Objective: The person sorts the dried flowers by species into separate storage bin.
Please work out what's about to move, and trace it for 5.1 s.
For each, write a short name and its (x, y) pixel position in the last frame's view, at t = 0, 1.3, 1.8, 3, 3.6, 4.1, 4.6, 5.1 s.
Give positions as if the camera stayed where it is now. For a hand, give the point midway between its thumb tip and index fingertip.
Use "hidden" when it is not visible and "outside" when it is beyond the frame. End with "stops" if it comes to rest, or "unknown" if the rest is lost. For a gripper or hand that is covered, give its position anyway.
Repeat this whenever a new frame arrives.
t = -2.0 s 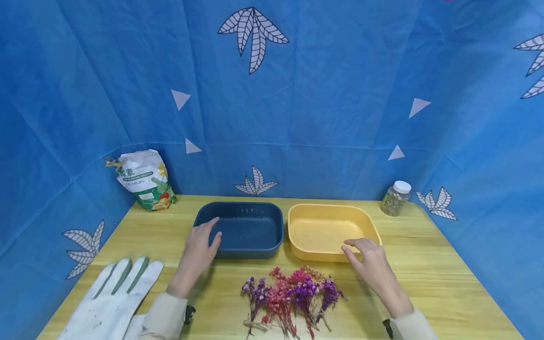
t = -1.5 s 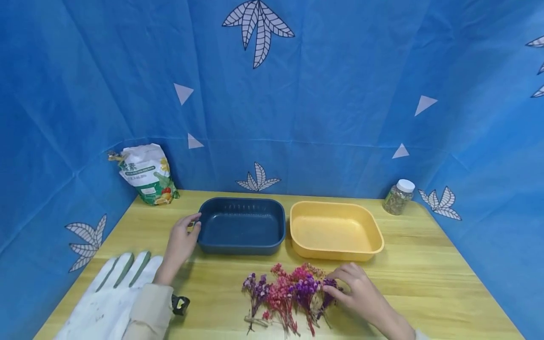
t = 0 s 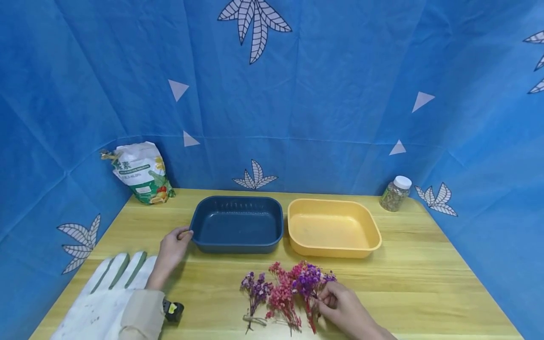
bright purple dried flower sprig: (308, 282) (307, 270) (312, 250) (241, 217) (242, 227) stops
right hand: (319, 302) (320, 287) (316, 272) (251, 231) (256, 227) (286, 240) (309, 269) (322, 298)

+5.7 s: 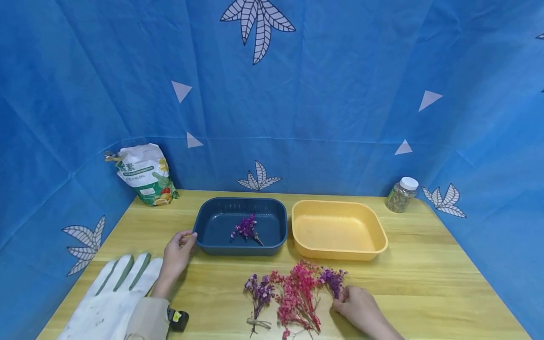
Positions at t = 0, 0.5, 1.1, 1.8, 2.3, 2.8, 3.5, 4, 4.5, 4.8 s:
small purple dried flower sprig: (334, 281) (343, 267) (311, 235) (245, 224) (232, 237) stops
right hand: (338, 303) (344, 289) (315, 256) (260, 235) (252, 237) (257, 248) (254, 307) (250, 315) stops

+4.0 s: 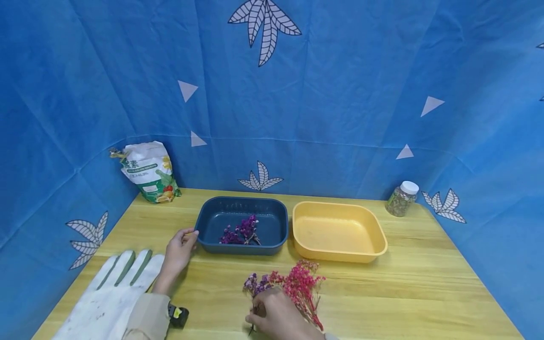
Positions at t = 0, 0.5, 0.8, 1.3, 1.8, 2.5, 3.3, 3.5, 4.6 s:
purple dried flower sprig tied with twine: (257, 287) (258, 287) (258, 287) (260, 270) (272, 237) (263, 224) (267, 225) stops
left hand: (199, 229) (199, 229) (199, 229) (199, 229) (199, 229) (199, 229) (199, 229) (199, 229) (271, 260)
right hand: (250, 313) (250, 316) (251, 314) (256, 294) (270, 263) (273, 226) (300, 239) (315, 247) (387, 245)

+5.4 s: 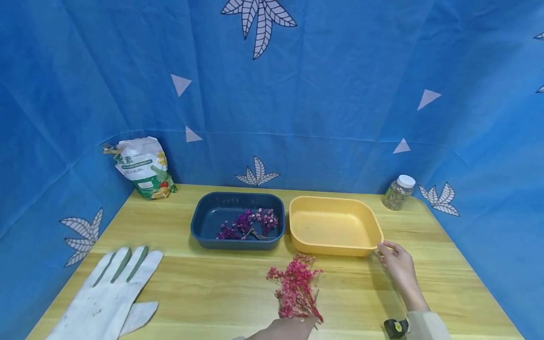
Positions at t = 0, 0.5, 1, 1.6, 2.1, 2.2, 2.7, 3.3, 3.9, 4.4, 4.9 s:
short pink dried flower sprig: (289, 303) (277, 297) (266, 285) (263, 280) (264, 273) (265, 272) (267, 270) (267, 263) (265, 258) (286, 233) (308, 209)
slender pink dried flower sprig: (282, 280) (281, 281) (277, 274) (276, 272) stops
left hand: (323, 333) (297, 330) (277, 319) (270, 315) (268, 297) (270, 295) (271, 295) (268, 287) (270, 282) (289, 256) (310, 231)

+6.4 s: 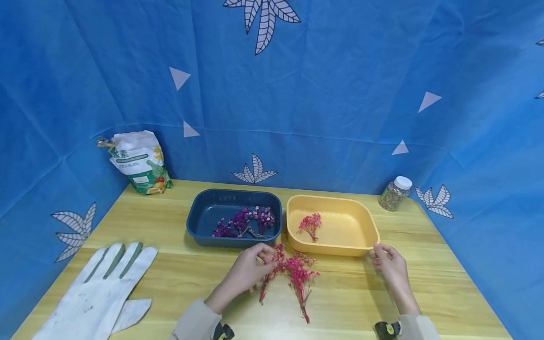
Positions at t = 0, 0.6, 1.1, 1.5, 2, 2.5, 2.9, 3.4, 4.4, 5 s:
slender pink dried flower sprig: (275, 263) (274, 265) (273, 259) (279, 251) (302, 244) (312, 224) (327, 216) (328, 227) stops
left hand: (278, 257) (269, 282) (267, 280) (273, 272) (293, 267) (307, 238) (317, 222) (307, 234) (301, 302) (305, 294)

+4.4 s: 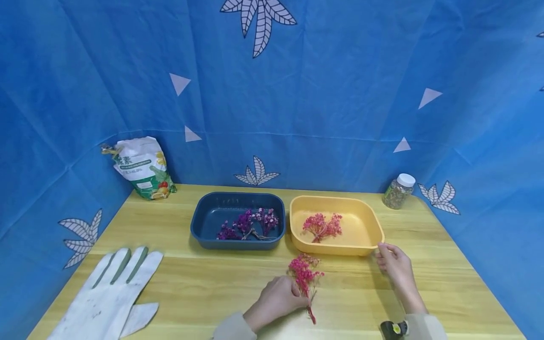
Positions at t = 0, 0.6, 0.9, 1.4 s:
long-stemmed pink dried flower sprig: (304, 274) (312, 270) (327, 274) (328, 231)
left hand: (306, 303) (310, 295) (316, 286) (317, 251)

